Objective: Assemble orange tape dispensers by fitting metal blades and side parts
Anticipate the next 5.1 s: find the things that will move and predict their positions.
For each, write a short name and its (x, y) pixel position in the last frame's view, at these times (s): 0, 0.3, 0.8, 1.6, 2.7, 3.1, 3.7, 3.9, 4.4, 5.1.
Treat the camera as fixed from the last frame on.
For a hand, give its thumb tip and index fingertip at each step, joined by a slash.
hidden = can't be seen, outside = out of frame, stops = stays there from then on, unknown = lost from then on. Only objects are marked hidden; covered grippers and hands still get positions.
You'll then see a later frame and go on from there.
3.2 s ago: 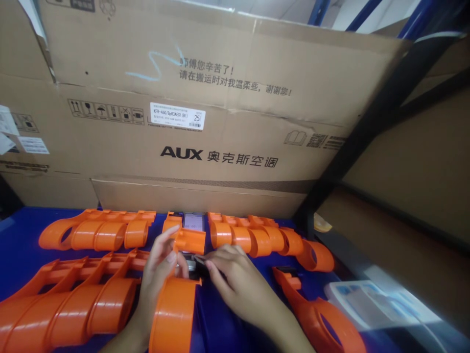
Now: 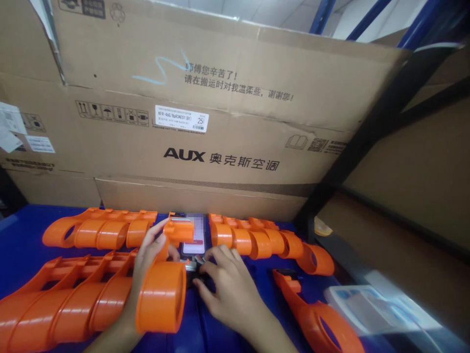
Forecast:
orange tape dispenser body: (164, 278) (166, 281) (167, 282) (204, 301) (189, 301) (187, 301) (187, 301) (187, 301) (187, 301) (191, 301)
black curved pressure plate: (202, 277) (200, 278) (207, 267) (207, 243) (195, 245) (195, 244) (195, 245) stops
left hand: (168, 232)/(167, 220) (168, 234)/(169, 221) (168, 233)/(171, 223) (199, 263)/(193, 233) (196, 254)/(191, 237) (195, 252)/(190, 236) (195, 253)/(190, 236) stops
right hand: (199, 279)/(199, 275) (200, 280)/(196, 274) (211, 262)/(208, 258) (223, 251)/(215, 237) (227, 264)/(222, 260) (229, 269)/(224, 268) (235, 266)/(231, 271) (236, 266)/(230, 266) (236, 269)/(228, 266) (224, 251)/(224, 259)

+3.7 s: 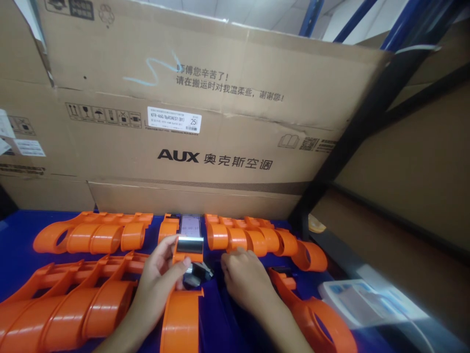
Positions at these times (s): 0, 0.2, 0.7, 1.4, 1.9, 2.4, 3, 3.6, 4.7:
orange tape dispenser body: (182, 302) (182, 302) (183, 302) (187, 302) (189, 308) (187, 305) (188, 303) (189, 303) (189, 310)
black curved pressure plate: (190, 245) (191, 245) (192, 246) (193, 247) (198, 255) (194, 249) (192, 247) (192, 249) hidden
blue plastic side cover: hidden hidden hidden (220, 255) (228, 261) (221, 266) (215, 267) (212, 270) (196, 263)
left hand: (190, 254)/(185, 237) (191, 255)/(186, 238) (192, 255)/(187, 238) (194, 256)/(187, 238) (198, 262)/(194, 244) (194, 258)/(189, 242) (193, 257)/(189, 241) (193, 258)/(189, 243) (202, 263)/(203, 243)
right hand: (231, 265)/(227, 270) (232, 266)/(227, 265) (232, 268)/(224, 266) (219, 251)/(219, 258) (223, 261)/(225, 269) (218, 263)/(221, 275) (212, 264)/(214, 276) (210, 267)/(212, 276) (202, 252)/(205, 253)

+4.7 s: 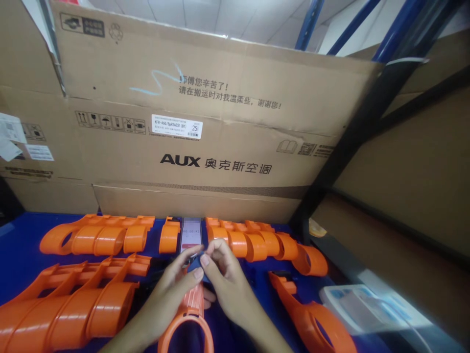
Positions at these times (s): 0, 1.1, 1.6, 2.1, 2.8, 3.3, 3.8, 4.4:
orange tape dispenser body: (189, 310) hidden (206, 310) (207, 295) (208, 277) (208, 277) (204, 275) (195, 243)
blue plastic side cover: (196, 265) hidden (192, 274) (198, 265) (206, 254) (206, 254) (207, 255) (204, 263)
right hand: (202, 254)/(205, 255) (225, 280)/(216, 281) (220, 247)/(223, 246) (211, 252)/(205, 245) (213, 263)/(211, 244) (213, 261)/(211, 243) (211, 267)/(209, 240) (204, 277)/(209, 241)

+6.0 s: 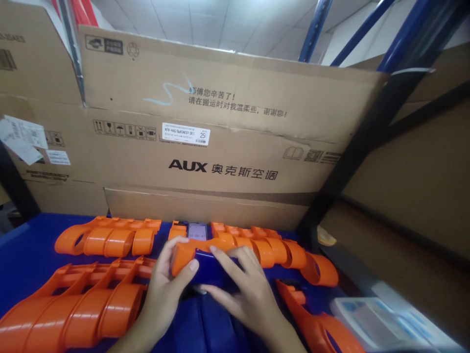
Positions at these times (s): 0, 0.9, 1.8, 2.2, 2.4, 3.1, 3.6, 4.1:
orange tape dispenser body: (200, 250) (208, 269) (157, 229) (159, 236) stops
orange tape dispenser body: (144, 239) (144, 239) hidden hidden hidden (140, 238) (141, 231) (153, 222)
blue plastic side cover: (209, 268) (221, 239) (169, 222) hidden hidden hidden hidden hidden
left hand: (192, 259)/(184, 237) (193, 288)/(200, 251) (155, 239)/(167, 211) (154, 245)/(171, 219) (156, 246)/(171, 219) (131, 243)/(154, 224) (133, 242)/(153, 222) (146, 242)/(169, 217)
right hand: (208, 284)/(213, 248) (241, 251)/(218, 257) (253, 248)/(226, 256) (250, 249)/(225, 255) (250, 248)/(225, 256) (252, 248)/(227, 255) (252, 248)/(227, 255) (243, 247)/(225, 253)

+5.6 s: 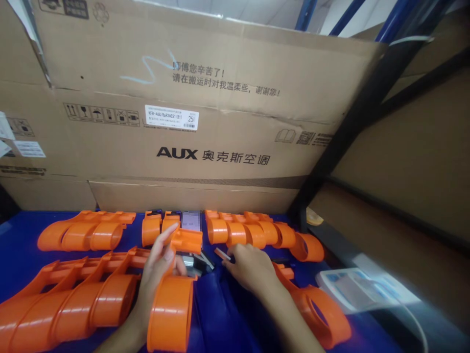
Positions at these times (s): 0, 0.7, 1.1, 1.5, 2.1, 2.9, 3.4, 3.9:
orange tape dispenser body: (174, 291) (177, 288) (184, 287) (184, 288) (187, 287) (187, 286) (191, 286) (184, 283)
small metal blade: (222, 255) (216, 243) (213, 234) (215, 232) (215, 232) (214, 234) (210, 233) (207, 230)
right hand: (220, 252)/(233, 262) (218, 247)/(222, 252) (215, 238)/(216, 240) (220, 231)/(218, 239) (220, 229)/(218, 239) (218, 232)/(218, 241) (219, 232)/(217, 228) (220, 237)/(216, 234)

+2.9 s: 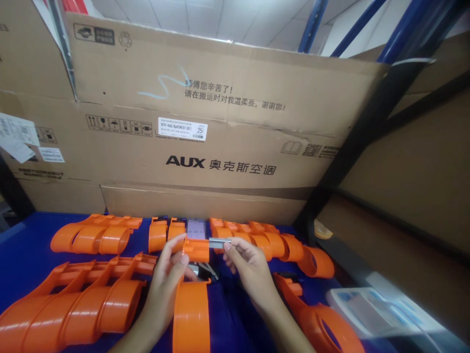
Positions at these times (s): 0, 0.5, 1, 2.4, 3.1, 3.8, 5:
orange tape dispenser body: (192, 295) (196, 296) (189, 292) (175, 285) (190, 293) (200, 303) (187, 302)
small metal blade: (220, 243) (216, 241) (213, 238) (187, 231) (194, 235) hidden hidden
black curved pressure plate: hidden hidden hidden (208, 274) (221, 240) (207, 247) (194, 245)
left hand: (186, 250)/(183, 236) (189, 251)/(186, 235) (184, 248)/(183, 232) (174, 241)/(175, 230) (183, 248)/(180, 232) (195, 261)/(192, 237) (189, 257)/(184, 235)
right hand: (224, 241)/(223, 251) (225, 241)/(223, 237) (226, 247)/(222, 243) (209, 273)/(207, 271) (230, 245)/(229, 236) (220, 254)/(215, 243) (231, 275)/(224, 272)

